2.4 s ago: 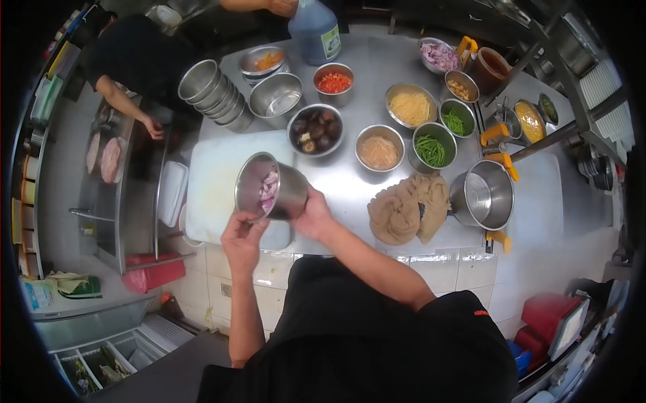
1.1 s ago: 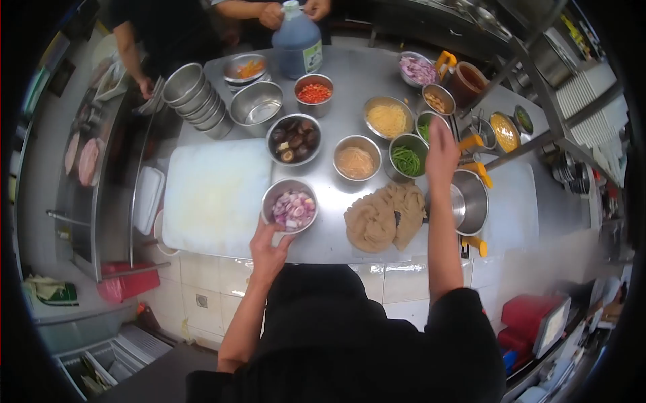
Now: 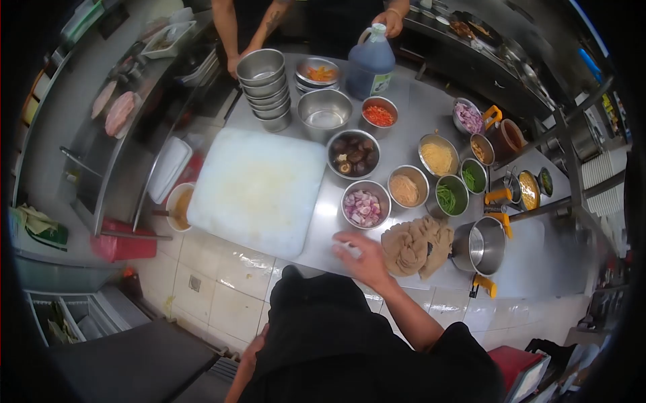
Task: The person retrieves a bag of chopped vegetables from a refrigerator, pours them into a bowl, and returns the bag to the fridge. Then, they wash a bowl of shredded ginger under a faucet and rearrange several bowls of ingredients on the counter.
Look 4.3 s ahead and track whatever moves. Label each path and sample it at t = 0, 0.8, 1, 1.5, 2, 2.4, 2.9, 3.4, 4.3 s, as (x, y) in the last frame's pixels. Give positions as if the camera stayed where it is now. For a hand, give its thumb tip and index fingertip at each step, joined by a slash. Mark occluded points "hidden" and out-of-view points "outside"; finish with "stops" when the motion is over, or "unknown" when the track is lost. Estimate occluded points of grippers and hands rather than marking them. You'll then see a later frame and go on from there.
left hand: (267, 331)/(267, 329) (265, 285)/(261, 282) (269, 302)/(265, 301) (253, 310)/(251, 313) (167, 306)/(167, 309) (220, 335)/(229, 340) (149, 344)/(156, 346) (151, 330)/(159, 333) (157, 303)/(160, 311)
right hand: (337, 248)/(338, 237) (377, 276)/(384, 273) (348, 277)/(355, 275) (256, 268)/(253, 257) (194, 250)/(190, 242) (115, 262)/(112, 257) (84, 326)/(82, 323) unknown

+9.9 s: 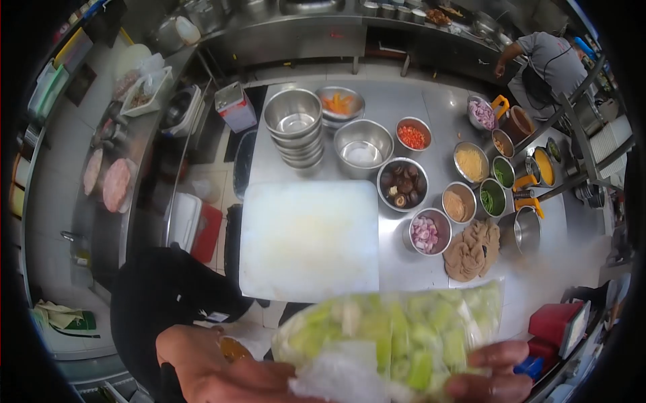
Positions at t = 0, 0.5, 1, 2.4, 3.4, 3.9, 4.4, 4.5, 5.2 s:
clear plastic bag of chopped green vegetables: (392, 343) (411, 339) (415, 334) (424, 341) (424, 329) (421, 331) (416, 341) (416, 344) (407, 335)

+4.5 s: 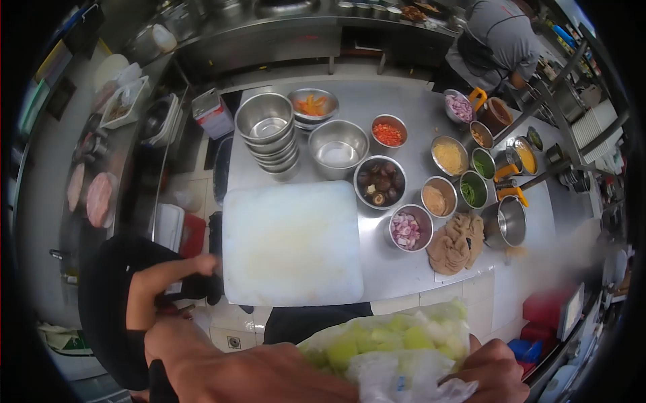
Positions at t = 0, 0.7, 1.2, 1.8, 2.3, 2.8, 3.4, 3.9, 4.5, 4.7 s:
clear plastic bag of chopped green vegetables: (392, 349) (380, 340) (382, 339) (378, 339) (383, 346) (379, 331) (368, 334) (358, 314) (313, 251) (313, 250)
left hand: outside outside outside outside outside outside outside (332, 351)/(342, 337) (306, 243)/(305, 243) (307, 241)/(307, 240)
right hand: outside outside outside outside outside outside outside (381, 364)/(385, 357) (320, 248)/(318, 239) (318, 247)/(320, 242)

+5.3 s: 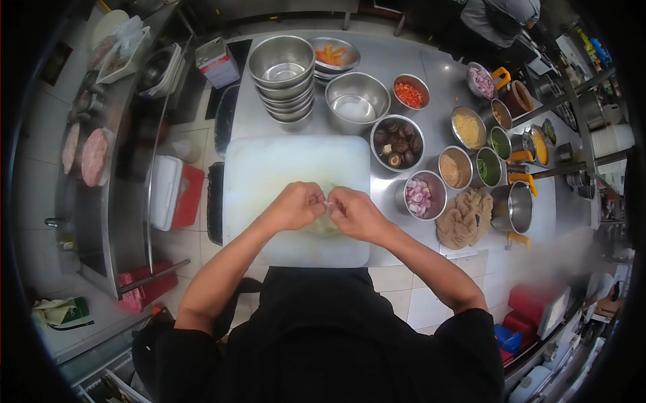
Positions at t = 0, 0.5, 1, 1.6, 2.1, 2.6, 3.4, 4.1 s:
clear plastic bag of chopped green vegetables: (326, 213) (336, 212) (330, 212) (327, 213) (326, 210) (327, 213) (330, 216) (328, 226)
left hand: (322, 203)/(318, 203) (323, 210)/(320, 209) (322, 207)/(326, 201) (323, 194)/(323, 188) (325, 204)/(326, 200) (323, 209)/(323, 206) (325, 218)/(321, 215) (317, 226)/(316, 224)
right hand: (335, 206)/(336, 202) (335, 216)/(335, 210) (336, 202)/(334, 204) (339, 205)/(344, 202) (335, 210)/(338, 207) (335, 213)/(332, 206) (336, 223)/(338, 222) (335, 229)/(331, 224)

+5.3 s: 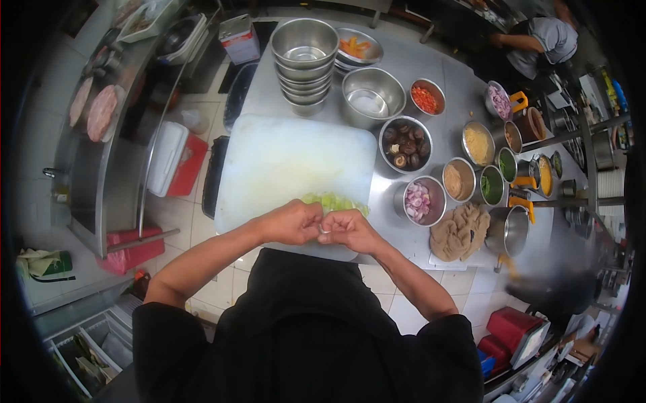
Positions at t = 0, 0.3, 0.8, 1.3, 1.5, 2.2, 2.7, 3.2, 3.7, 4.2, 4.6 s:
clear plastic bag of chopped green vegetables: (328, 216) (327, 217) (326, 219) (328, 221) (339, 219) (319, 227) (313, 227) (313, 227) (310, 224) (314, 237) (316, 235)
small empty steel bowl: (305, 43) (305, 43) (305, 43) (305, 43) (305, 43) (298, 50) (297, 37) (212, 142) (171, 173) (305, 150) (303, 152)
left hand: (313, 228)/(314, 221) (316, 220)/(317, 214) (315, 223)/(316, 217) (310, 222)/(311, 213) (323, 223)/(326, 213) (307, 235)/(300, 226) (289, 69)/(261, 38) (237, 189)/(163, 125) (154, 181)/(177, 164) (290, 183)/(280, 153) (313, 242)/(322, 216)
right hand: (320, 235)/(327, 233) (332, 228)/(336, 226) (331, 226)/(333, 225) (355, 203)/(344, 209) (369, 179)/(352, 182) (331, 43)/(336, 47) (327, 38)/(328, 42) (253, 110)/(265, 114) (322, 235)/(321, 218) (321, 230)/(330, 232) (322, 233)/(322, 232)

